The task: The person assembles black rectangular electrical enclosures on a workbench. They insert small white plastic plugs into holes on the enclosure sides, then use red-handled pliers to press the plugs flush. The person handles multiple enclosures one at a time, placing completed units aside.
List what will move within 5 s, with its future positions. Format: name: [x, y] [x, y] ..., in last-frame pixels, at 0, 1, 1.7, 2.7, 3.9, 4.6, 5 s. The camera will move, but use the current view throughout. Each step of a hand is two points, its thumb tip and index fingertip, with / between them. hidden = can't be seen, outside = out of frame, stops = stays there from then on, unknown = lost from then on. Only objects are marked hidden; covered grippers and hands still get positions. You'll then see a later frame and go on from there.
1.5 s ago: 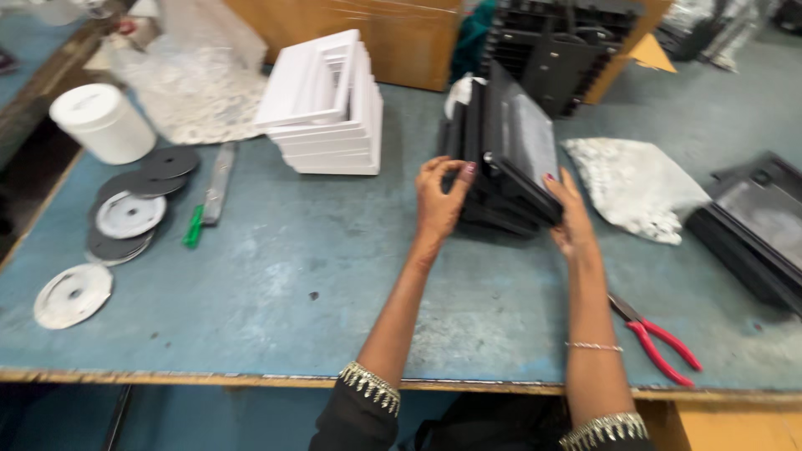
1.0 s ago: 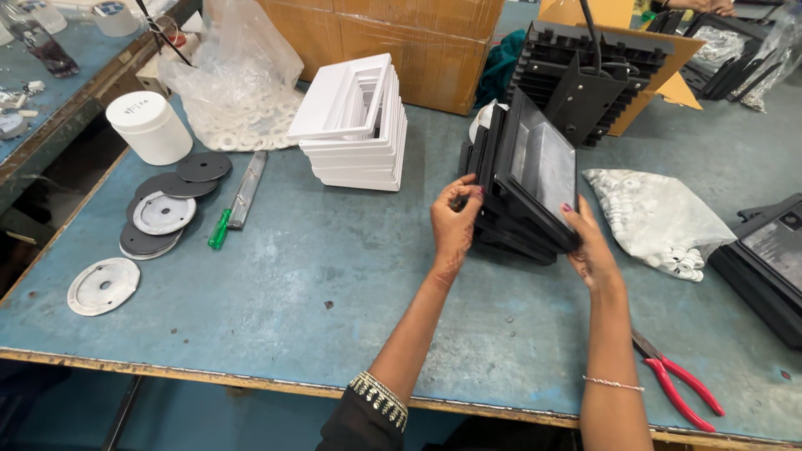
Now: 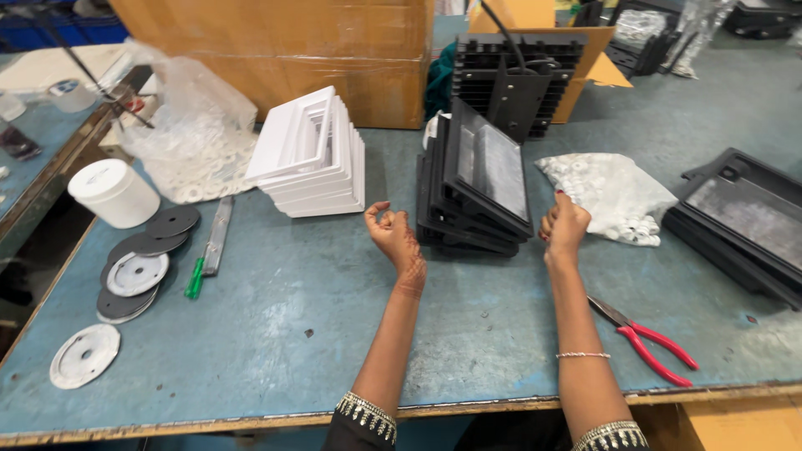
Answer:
black rectangular enclosure: [749, 213] [776, 197] outside [492, 364] [591, 426] [482, 348] [439, 384]
left hand: [405, 212]/[387, 205] [489, 230]/[491, 217] [529, 253]/[536, 239] [444, 371]/[454, 380] [442, 428]/[466, 381] [490, 422]/[476, 381] [380, 372]/[372, 349]
right hand: [561, 192]/[563, 220] [726, 231]/[745, 221] outside [569, 372]/[575, 290] [606, 417]/[616, 385] [474, 429]/[487, 409] [569, 401]/[588, 371]

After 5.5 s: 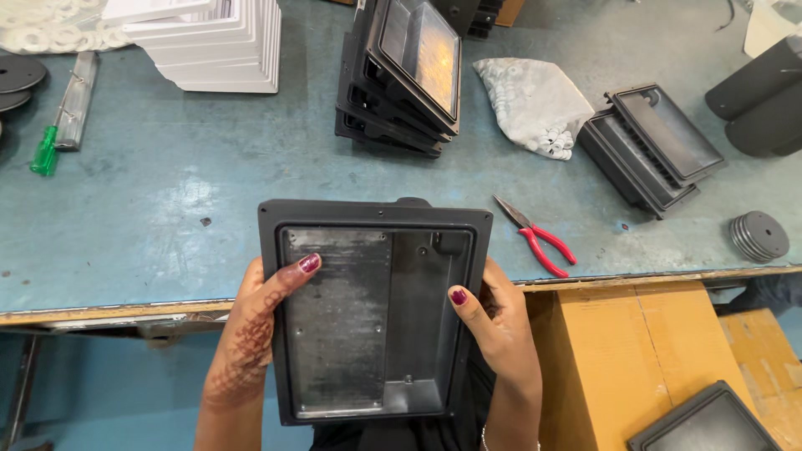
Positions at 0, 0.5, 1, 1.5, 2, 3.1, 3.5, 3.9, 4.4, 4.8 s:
black rectangular enclosure: [371, 311] [367, 295] [377, 253] [386, 255] [388, 241] [384, 253] stops
white threaded plastic plug: hidden hidden hidden hidden hidden [506, 175] [426, 220] [410, 229] [400, 226] [429, 216]
left hand: [301, 270]/[309, 266] [315, 242]/[324, 249] [339, 195]/[343, 201] [332, 185]/[332, 200] [332, 169]/[328, 185] [303, 170]/[306, 171] [401, 235]/[396, 197] [399, 232]/[398, 215] [384, 200]/[394, 239] [420, 219]/[426, 207]
right hand: [454, 291]/[447, 254] [448, 270]/[444, 234] [537, 165]/[532, 157] [549, 119]/[552, 120] [529, 103]/[529, 92] [517, 180]/[511, 167] [434, 231]/[429, 209] [412, 240]/[410, 216] [410, 236]/[412, 216] [435, 223]/[432, 209]

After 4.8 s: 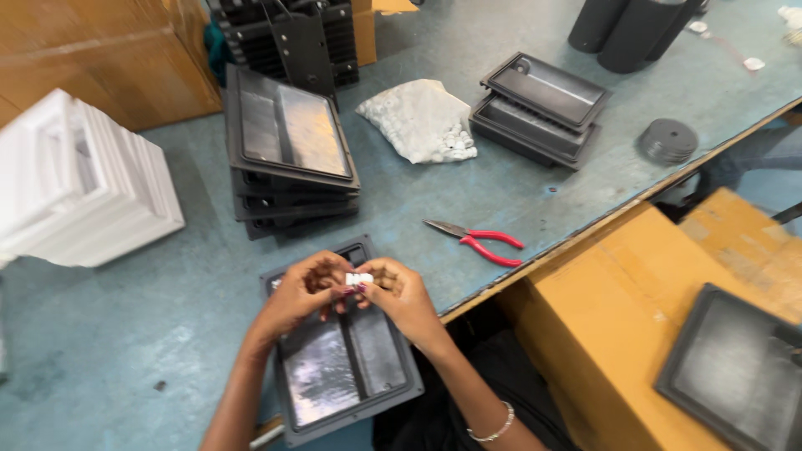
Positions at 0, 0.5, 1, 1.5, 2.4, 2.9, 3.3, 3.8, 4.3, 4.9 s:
white threaded plastic plug: [358, 279] [351, 280] [347, 280] [349, 275] [352, 276] [356, 276] [352, 286] [346, 279] [356, 274] [387, 249]
small white plastic nut: hidden hidden hidden hidden hidden hidden hidden hidden [296, 238] [247, 251]
left hand: [349, 287]/[353, 271] [341, 266]/[343, 285] [334, 265]/[339, 273] [344, 283]/[342, 267] [342, 284]/[338, 267] [341, 280]/[339, 273] [338, 280]/[333, 293] [341, 293]/[340, 274] [287, 228]/[302, 231] [291, 242]/[283, 248]
right hand: [365, 285]/[358, 271] [351, 288]/[347, 270] [348, 289]/[346, 273] [355, 281]/[350, 271] [358, 285]/[354, 271] [359, 283]/[354, 271] [354, 292]/[355, 277] [360, 279]/[357, 271] [363, 275]/[362, 266] [393, 249]/[389, 237]

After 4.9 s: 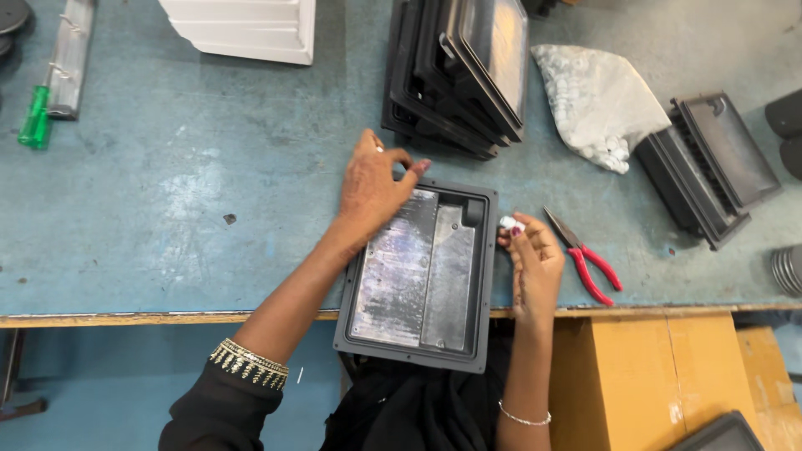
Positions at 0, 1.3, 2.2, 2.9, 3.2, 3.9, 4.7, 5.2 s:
white threaded plastic plug: [511, 224] [471, 202] [469, 203] [466, 203] [466, 203] [463, 197] [463, 198] [461, 204]
left hand: [430, 165]/[411, 165] [430, 168]/[410, 170] [427, 166]/[416, 168] [426, 169]/[416, 168] [425, 167]/[414, 167] [438, 187]/[423, 168] [429, 192]/[420, 170] [419, 162]/[410, 138]
right hand: [520, 228]/[519, 212] [499, 213]/[492, 203] [498, 215]/[495, 208] [495, 214]/[490, 203] [494, 214]/[489, 202] [493, 211]/[489, 197] [496, 216]/[489, 200] [499, 219]/[487, 209]

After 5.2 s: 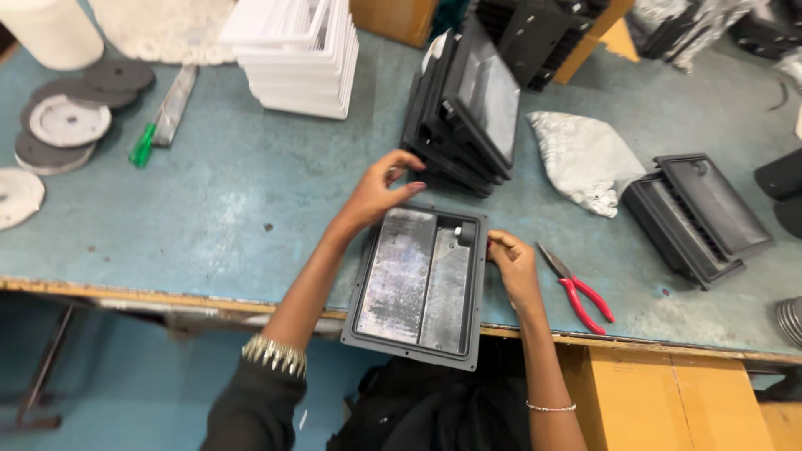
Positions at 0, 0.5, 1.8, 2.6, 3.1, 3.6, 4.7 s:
black rectangular enclosure: [417, 283] [425, 282] [444, 256] [458, 260] [483, 255] [475, 263] [475, 263]
left hand: [422, 187]/[417, 171] [394, 366]/[403, 389] [425, 192]/[427, 182] [439, 284]/[423, 252] [433, 290]/[425, 286] [414, 298]/[421, 289] [446, 371]/[446, 360]
right hand: [490, 245]/[481, 237] [502, 225]/[490, 237] [473, 329]/[480, 332] [457, 331]/[451, 316] [464, 311]/[451, 301] [453, 335]/[447, 311] [469, 381]/[465, 370]

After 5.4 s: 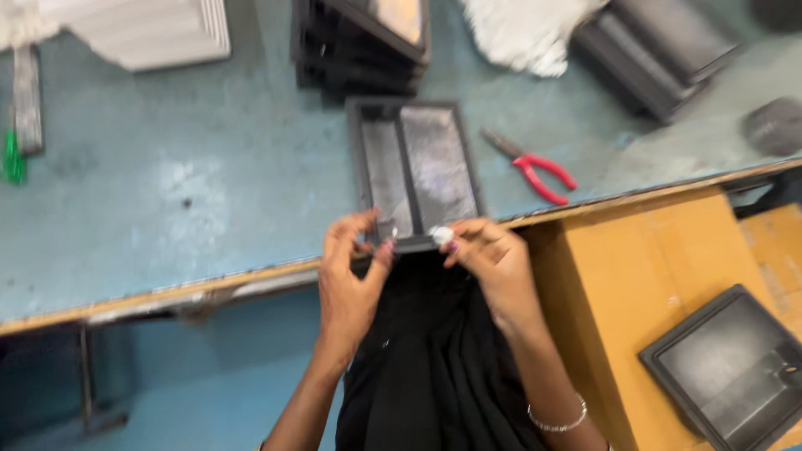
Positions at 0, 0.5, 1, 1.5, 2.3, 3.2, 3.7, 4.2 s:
small white plastic nut: [441, 234] [423, 207] [431, 218] [419, 224] [404, 233] [401, 238] stops
left hand: [390, 248]/[378, 225] [386, 237]/[370, 228] [388, 249]/[381, 244] [393, 254]/[380, 248] [393, 253]/[382, 249] [390, 254]/[379, 250] stops
right hand: [454, 244]/[449, 233] [427, 215]/[427, 198] [433, 222]/[427, 211] [426, 230]/[418, 215] [408, 230]/[405, 225] [405, 238]/[397, 225] [402, 240]/[393, 221] [405, 241]/[406, 235]

